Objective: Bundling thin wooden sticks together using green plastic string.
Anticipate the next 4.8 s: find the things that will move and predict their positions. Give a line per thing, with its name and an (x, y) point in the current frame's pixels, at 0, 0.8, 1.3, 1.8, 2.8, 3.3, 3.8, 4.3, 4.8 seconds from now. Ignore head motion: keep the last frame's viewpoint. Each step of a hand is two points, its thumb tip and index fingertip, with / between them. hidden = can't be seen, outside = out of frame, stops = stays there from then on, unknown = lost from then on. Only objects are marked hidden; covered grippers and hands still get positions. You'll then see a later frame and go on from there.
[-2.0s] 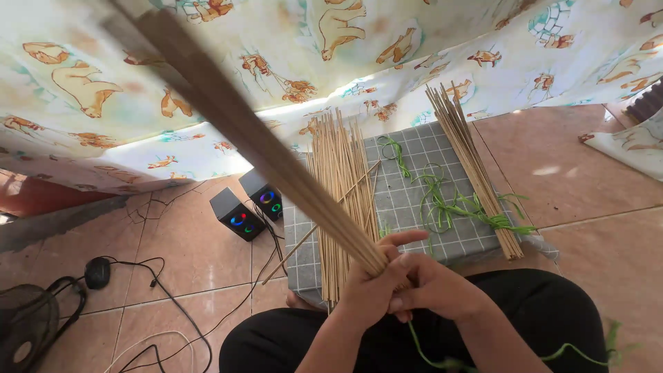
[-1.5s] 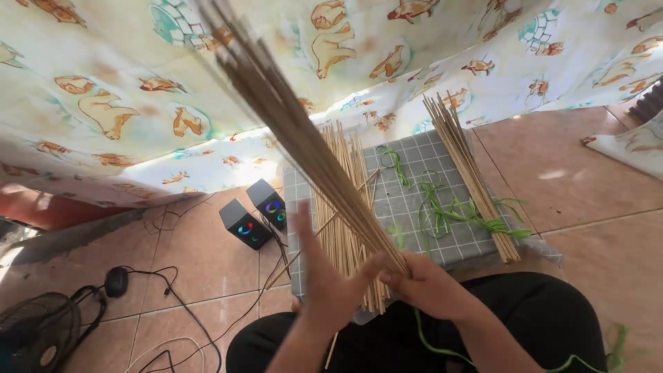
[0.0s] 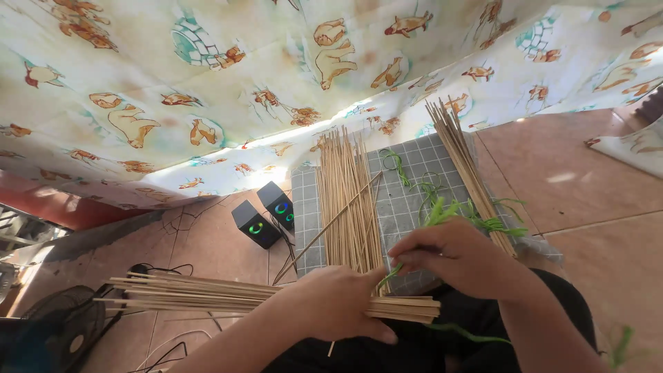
bundle of thin wooden sticks: (259, 297) (368, 246) (227, 278) (244, 296) (272, 297) (265, 297) (259, 298) (232, 302) (238, 300)
green plastic string: (399, 269) (384, 288) (396, 297) (380, 293) (410, 286) (407, 291) (413, 302) (403, 303) (399, 289)
left hand: (395, 343)/(379, 263) (359, 283)/(348, 274) (351, 291)/(350, 289) (350, 284)/(349, 283) (378, 279)/(371, 283) (379, 286)/(372, 291) (383, 300)/(374, 306) (377, 294)/(370, 300) (372, 280)/(364, 285)
right hand: (408, 266)/(393, 263) (412, 322)/(396, 320) (430, 305)/(411, 288) (422, 364)/(415, 354) (440, 367)/(438, 368) (437, 371)/(443, 367) outside outside outside/(457, 372)

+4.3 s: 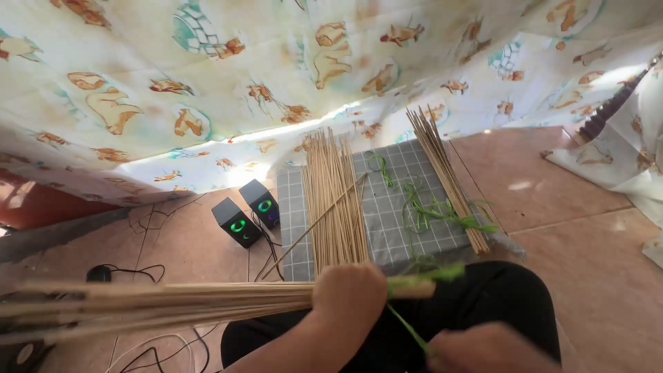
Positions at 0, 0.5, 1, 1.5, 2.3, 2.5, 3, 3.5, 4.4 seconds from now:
bundle of thin wooden sticks: (220, 300) (226, 298) (413, 280) (370, 328) (374, 305) (377, 306) (377, 305) (374, 303) (370, 310)
green plastic string: (392, 292) (388, 278) (389, 289) (396, 292) (380, 268) (386, 265) (385, 262) (381, 257) (386, 272)
left hand: (367, 285)/(360, 291) (362, 271)/(354, 277) (405, 297)/(386, 301) (395, 271)/(399, 276) (367, 244)/(396, 236) (382, 243)/(393, 251) (368, 238)/(378, 245) (370, 242)/(371, 241) (380, 237)/(369, 252)
right hand: (456, 355)/(453, 357) (437, 357)/(444, 353) (410, 307)/(392, 305) (408, 294)/(404, 292) (400, 245)/(384, 247) (406, 245)/(393, 251) (406, 245)/(396, 253) (417, 242)/(383, 241) (390, 265)/(380, 249)

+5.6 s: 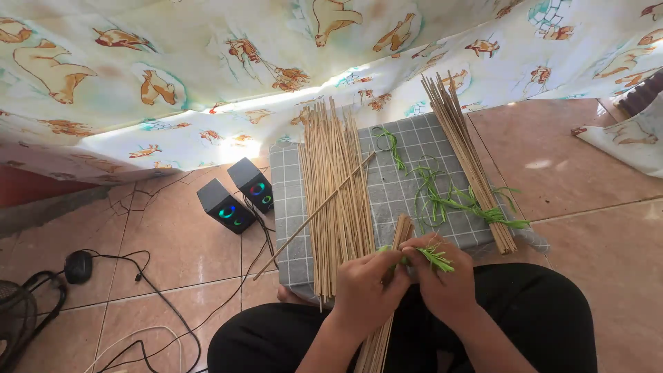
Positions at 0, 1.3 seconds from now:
green plastic string: (416, 259) (401, 256)

